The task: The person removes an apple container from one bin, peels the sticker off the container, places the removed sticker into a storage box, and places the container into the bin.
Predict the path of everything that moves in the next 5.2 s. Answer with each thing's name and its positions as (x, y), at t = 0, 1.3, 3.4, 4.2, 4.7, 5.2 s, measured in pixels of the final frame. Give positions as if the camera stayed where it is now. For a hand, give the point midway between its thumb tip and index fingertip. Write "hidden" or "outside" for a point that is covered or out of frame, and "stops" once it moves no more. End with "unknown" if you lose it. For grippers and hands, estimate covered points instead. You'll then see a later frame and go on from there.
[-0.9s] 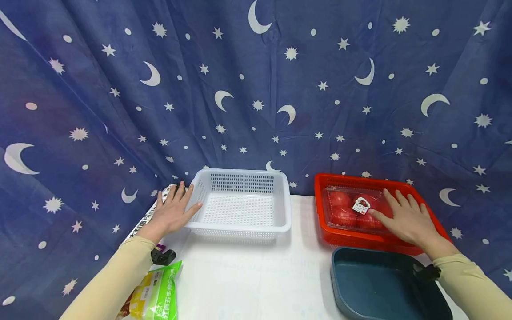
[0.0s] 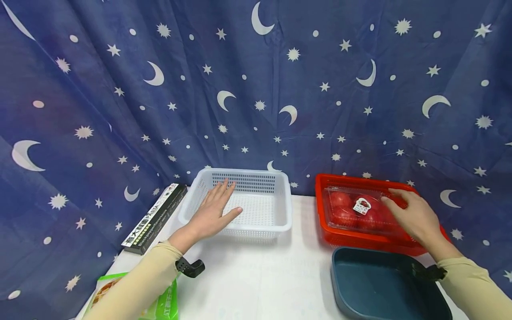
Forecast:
left hand: (237, 195) (311, 224) (329, 222) stops

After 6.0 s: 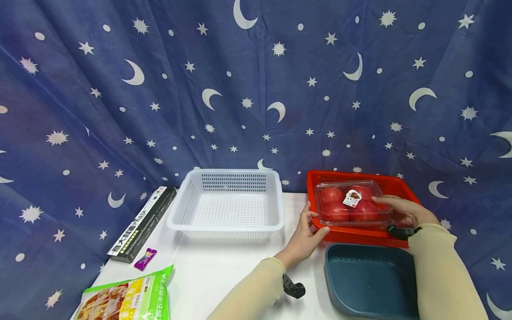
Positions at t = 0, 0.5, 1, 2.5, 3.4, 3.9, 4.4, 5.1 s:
clear plastic container of red apples: (353, 204) (353, 203) (353, 202) (359, 198) (369, 193) (370, 192) (370, 190) (364, 192)
white fruit label sticker: (352, 198) (352, 198) (352, 197) (359, 191) (368, 187) (369, 185) (370, 184) (363, 185)
left hand: (321, 222) (321, 221) (322, 222) (322, 221) (322, 222) (322, 222) (320, 216) (309, 201)
right hand: (379, 198) (375, 200) (376, 199) (386, 192) (395, 190) (398, 187) (398, 187) (387, 187)

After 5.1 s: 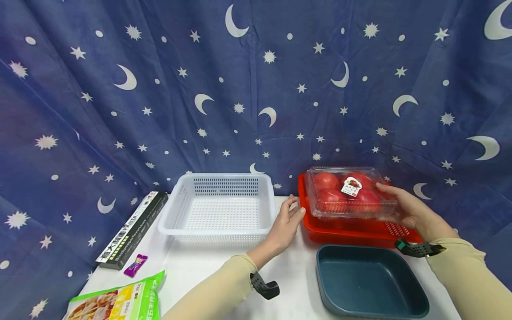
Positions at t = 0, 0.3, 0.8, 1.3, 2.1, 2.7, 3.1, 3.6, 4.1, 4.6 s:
clear plastic container of red apples: (352, 194) (342, 198) (329, 203) (321, 206) (311, 212) (300, 219) (293, 225) (285, 234) (279, 250) (271, 267)
white fruit label sticker: (351, 187) (344, 191) (332, 196) (323, 199) (313, 205) (303, 211) (296, 218) (288, 227) (282, 242) (274, 259)
left hand: (300, 203) (293, 196) (286, 195) (284, 199) (274, 204) (263, 209) (256, 214) (247, 223) (239, 237) (231, 253)
right hand: (374, 189) (369, 190) (355, 194) (346, 194) (338, 202) (329, 211) (322, 216) (315, 224) (309, 235) (304, 251)

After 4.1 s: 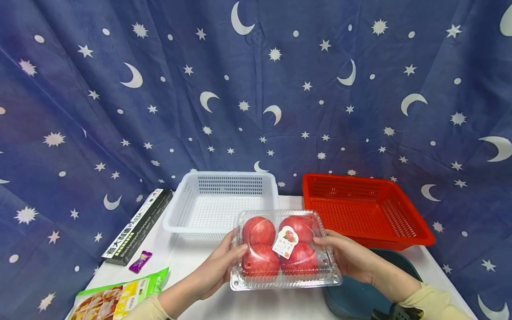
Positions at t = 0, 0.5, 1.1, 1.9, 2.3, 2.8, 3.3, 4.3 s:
clear plastic container of red apples: (282, 250) (274, 267) (265, 280) (257, 280) stops
white fruit label sticker: (286, 242) (278, 259) (268, 273) (260, 274) stops
left hand: (243, 235) (235, 252) (227, 266) (222, 267) (221, 269) (220, 270) (217, 267) (223, 283)
right hand: (314, 235) (308, 251) (298, 270) (290, 273) (289, 273) (288, 274) (289, 275) (295, 256)

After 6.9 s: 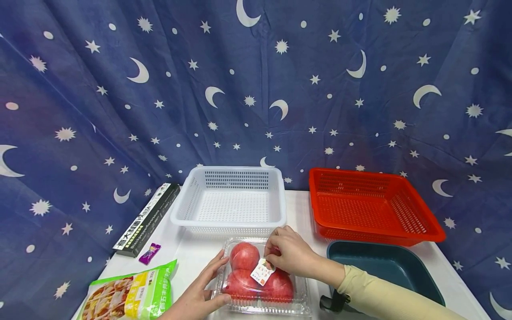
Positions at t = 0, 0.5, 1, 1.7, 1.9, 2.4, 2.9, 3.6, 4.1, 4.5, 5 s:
white fruit label sticker: (263, 271) (263, 271) (263, 272) (263, 272) (263, 272) (262, 271) (267, 246) (288, 238) (320, 237) (339, 240) (354, 256)
right hand: (268, 258) (266, 258) (267, 259) (267, 259) (267, 258) (268, 259) (274, 238) (298, 229) (328, 230) (346, 233) (358, 248)

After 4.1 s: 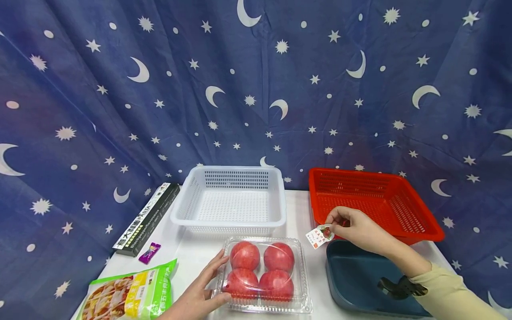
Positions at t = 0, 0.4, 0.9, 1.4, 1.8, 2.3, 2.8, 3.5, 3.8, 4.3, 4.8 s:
white fruit label sticker: (320, 236) (339, 238) (354, 255) (359, 274) (363, 278) stops
right hand: (327, 229) (345, 232) (357, 247) (358, 263) (361, 268) (358, 272) (357, 271) (351, 254) (342, 244) (322, 241) (306, 253)

